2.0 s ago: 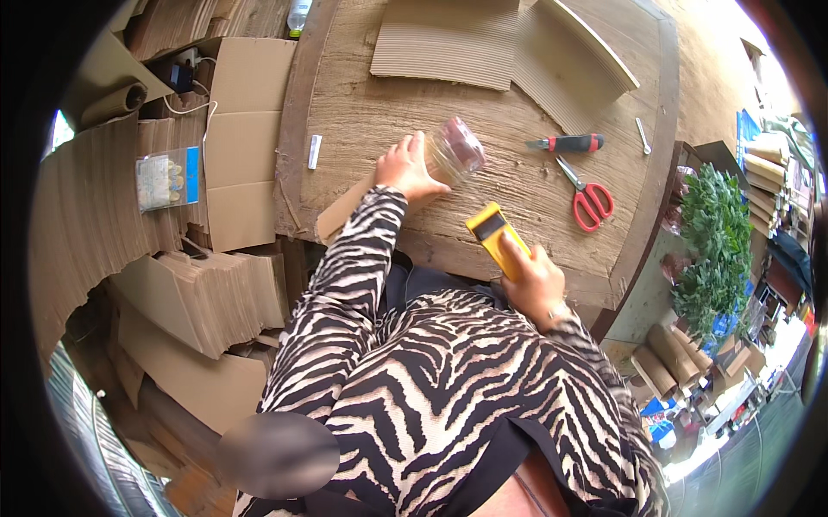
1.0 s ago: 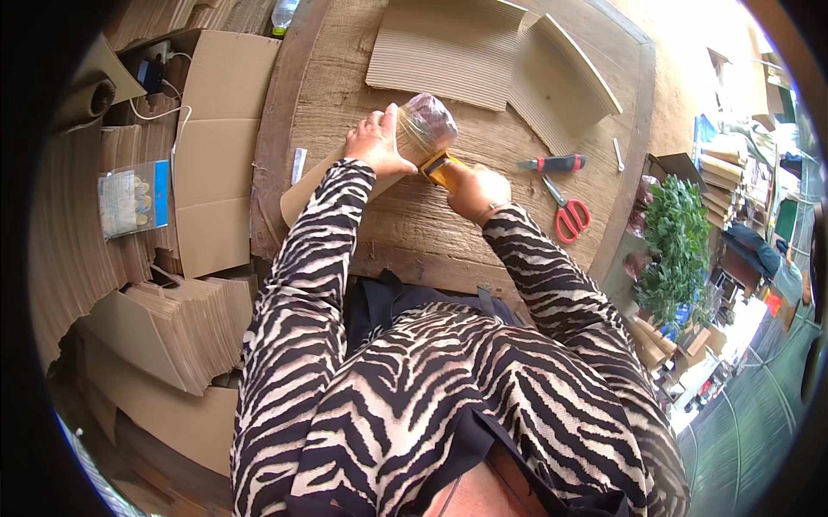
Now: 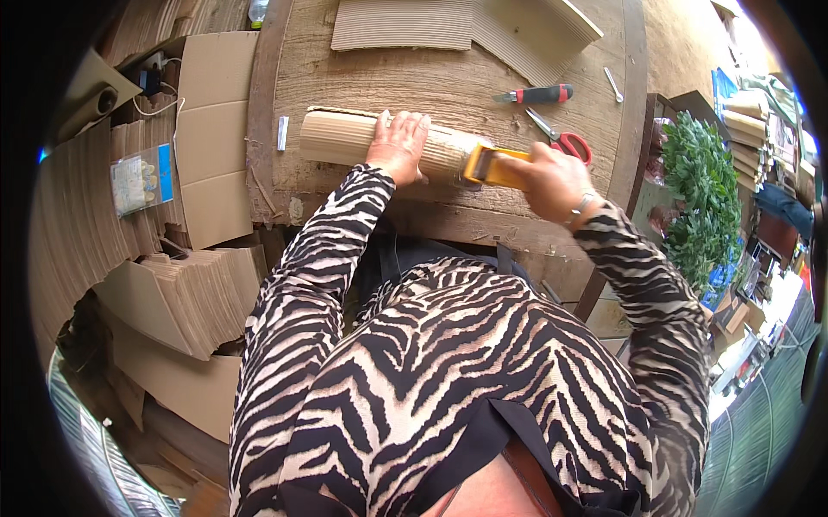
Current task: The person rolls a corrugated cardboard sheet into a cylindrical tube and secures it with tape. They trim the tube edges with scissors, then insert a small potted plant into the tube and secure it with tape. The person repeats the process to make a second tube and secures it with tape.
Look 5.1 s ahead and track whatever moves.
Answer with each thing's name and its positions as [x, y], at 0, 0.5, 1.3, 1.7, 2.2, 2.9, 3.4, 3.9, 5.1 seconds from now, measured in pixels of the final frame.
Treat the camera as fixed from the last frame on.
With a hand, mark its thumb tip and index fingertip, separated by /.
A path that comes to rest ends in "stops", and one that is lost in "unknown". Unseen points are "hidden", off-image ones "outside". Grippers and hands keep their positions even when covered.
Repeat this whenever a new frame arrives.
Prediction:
cardboard tube with potted plant: [393, 143] [396, 122] [399, 115] [387, 179] [387, 182] [386, 160] [387, 139] [389, 168] [458, 129]
yellow tape dispenser: [499, 167] [527, 145] [436, 180] [504, 187] [521, 192] [491, 282] [401, 216] [467, 268] [566, 194]
left hand: [423, 180]/[427, 117] [456, 171]/[483, 113] [476, 154]/[488, 102] [423, 211]/[407, 144] [431, 221]/[445, 159] [460, 195]/[467, 143] [458, 178]/[479, 127] [444, 206]/[460, 144] [421, 101]/[436, 77]
right hand: [525, 183]/[499, 163] [532, 160]/[531, 127] [444, 188]/[438, 162] [516, 208]/[507, 169] [540, 198]/[520, 179] [492, 295]/[501, 260] [409, 226]/[402, 197] [474, 284]/[472, 252] [562, 208]/[590, 178]

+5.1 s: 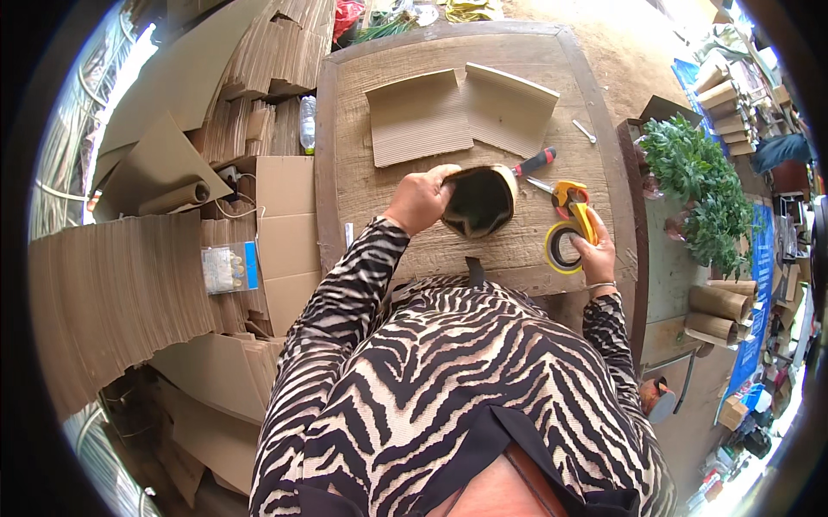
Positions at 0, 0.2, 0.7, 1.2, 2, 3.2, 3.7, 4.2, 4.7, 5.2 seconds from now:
cardboard tube with potted plant: [479, 202] [453, 202] [454, 237] [459, 238] [451, 237] [423, 257] [406, 280] [387, 284] [390, 277] [362, 251]
yellow tape dispenser: [571, 225] [559, 204] [503, 178] [498, 189] [510, 222] [468, 243] [408, 249] [403, 248] [443, 268] [521, 225]
left hand: [448, 185]/[453, 167] [427, 200]/[429, 181] [454, 273]/[407, 219] [458, 283]/[451, 228] [396, 239]/[390, 235] [395, 291]/[396, 285] [387, 311]/[369, 284] [391, 319]/[364, 303] [378, 317]/[371, 290] [328, 249]/[325, 248]
right hand: [571, 236]/[584, 206] [560, 218]/[571, 185] [513, 193]/[514, 155] [514, 209]/[505, 169] [535, 226]/[507, 198] [483, 246]/[452, 226] [428, 243]/[396, 234] [416, 240]/[386, 238] [450, 257]/[428, 263] [517, 233]/[520, 215]

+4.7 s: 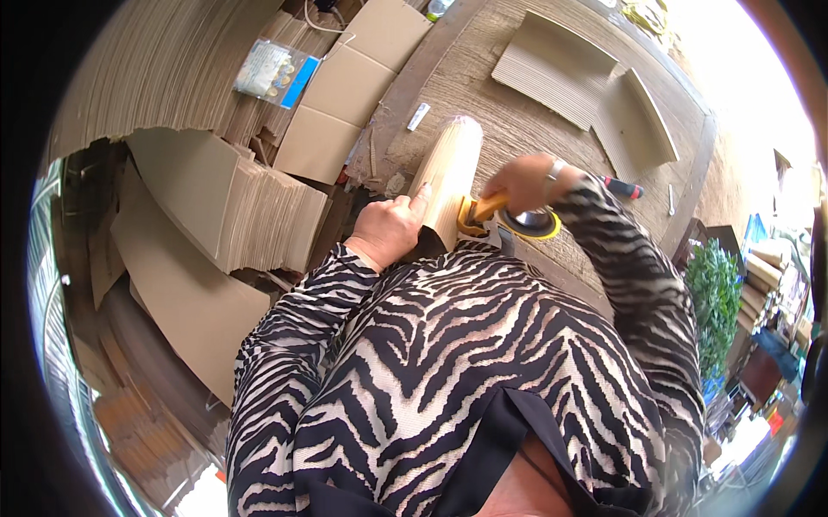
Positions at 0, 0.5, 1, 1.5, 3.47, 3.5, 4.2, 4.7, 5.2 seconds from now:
cardboard tube with potted plant: [444, 184] [442, 141] [506, 151] [475, 164] [509, 183] [506, 182] [503, 188] stops
yellow tape dispenser: [505, 215] [566, 222] [555, 241] [555, 241] [584, 228] [585, 227] [572, 196] stops
white folded paper label: [418, 116] [418, 116] [418, 116] [418, 116] [418, 116] [418, 116] [425, 116] [438, 102] [504, 122]
left hand: [408, 215]/[421, 184] [411, 116]/[405, 112] [477, 124]/[473, 115] [445, 146]/[451, 137] [486, 133]/[477, 135] [483, 129]/[477, 134] [430, 129]/[416, 114] [436, 98]/[436, 98] [499, 111]/[508, 64]
right hand: [517, 210]/[490, 198] [558, 226]/[569, 213] [511, 126]/[524, 118] [547, 184]/[550, 171] [586, 221]/[587, 208] [586, 224]/[588, 211] [537, 301]/[550, 284] [551, 301]/[567, 284] [525, 131]/[537, 115]

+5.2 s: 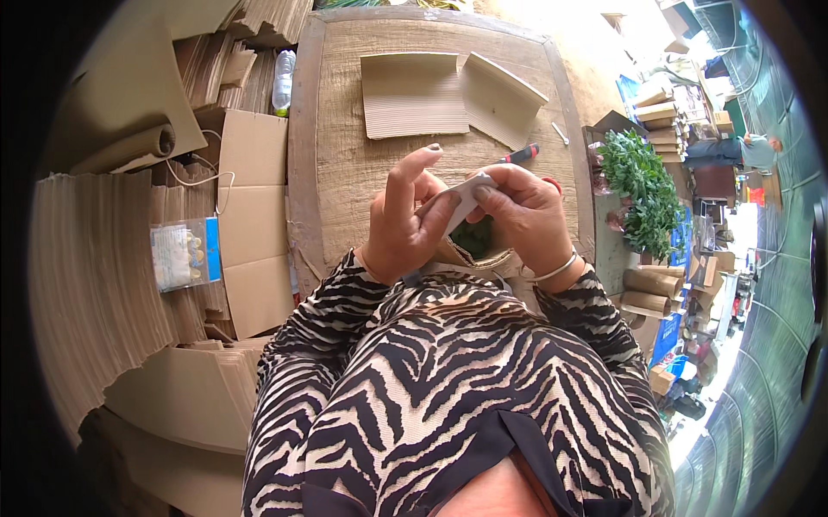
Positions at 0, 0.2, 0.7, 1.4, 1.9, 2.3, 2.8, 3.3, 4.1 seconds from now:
cardboard tube with potted plant: [474, 240] [474, 240] [474, 240] [474, 240] [489, 236] [486, 236] [487, 236] [490, 231] [544, 244]
white folded paper label: [461, 200] [459, 207] [465, 230] [499, 227] [557, 240] [538, 220] [505, 210] [511, 207] [587, 254]
left hand: [448, 192]/[435, 150] [440, 189]/[445, 156] [469, 231]/[472, 170] [491, 232]/[490, 221] [487, 248]/[501, 208] [482, 249]/[497, 224] [480, 233]/[492, 222] [478, 231]/[497, 211] [429, 170]/[431, 155]
right hand: [474, 195]/[468, 172] [481, 202]/[472, 173] [490, 247]/[469, 220] [502, 237]/[506, 224] [555, 243]/[560, 236] [535, 224]/[541, 218] [503, 216]/[515, 219] [506, 215]/[513, 216] [546, 280]/[552, 277]

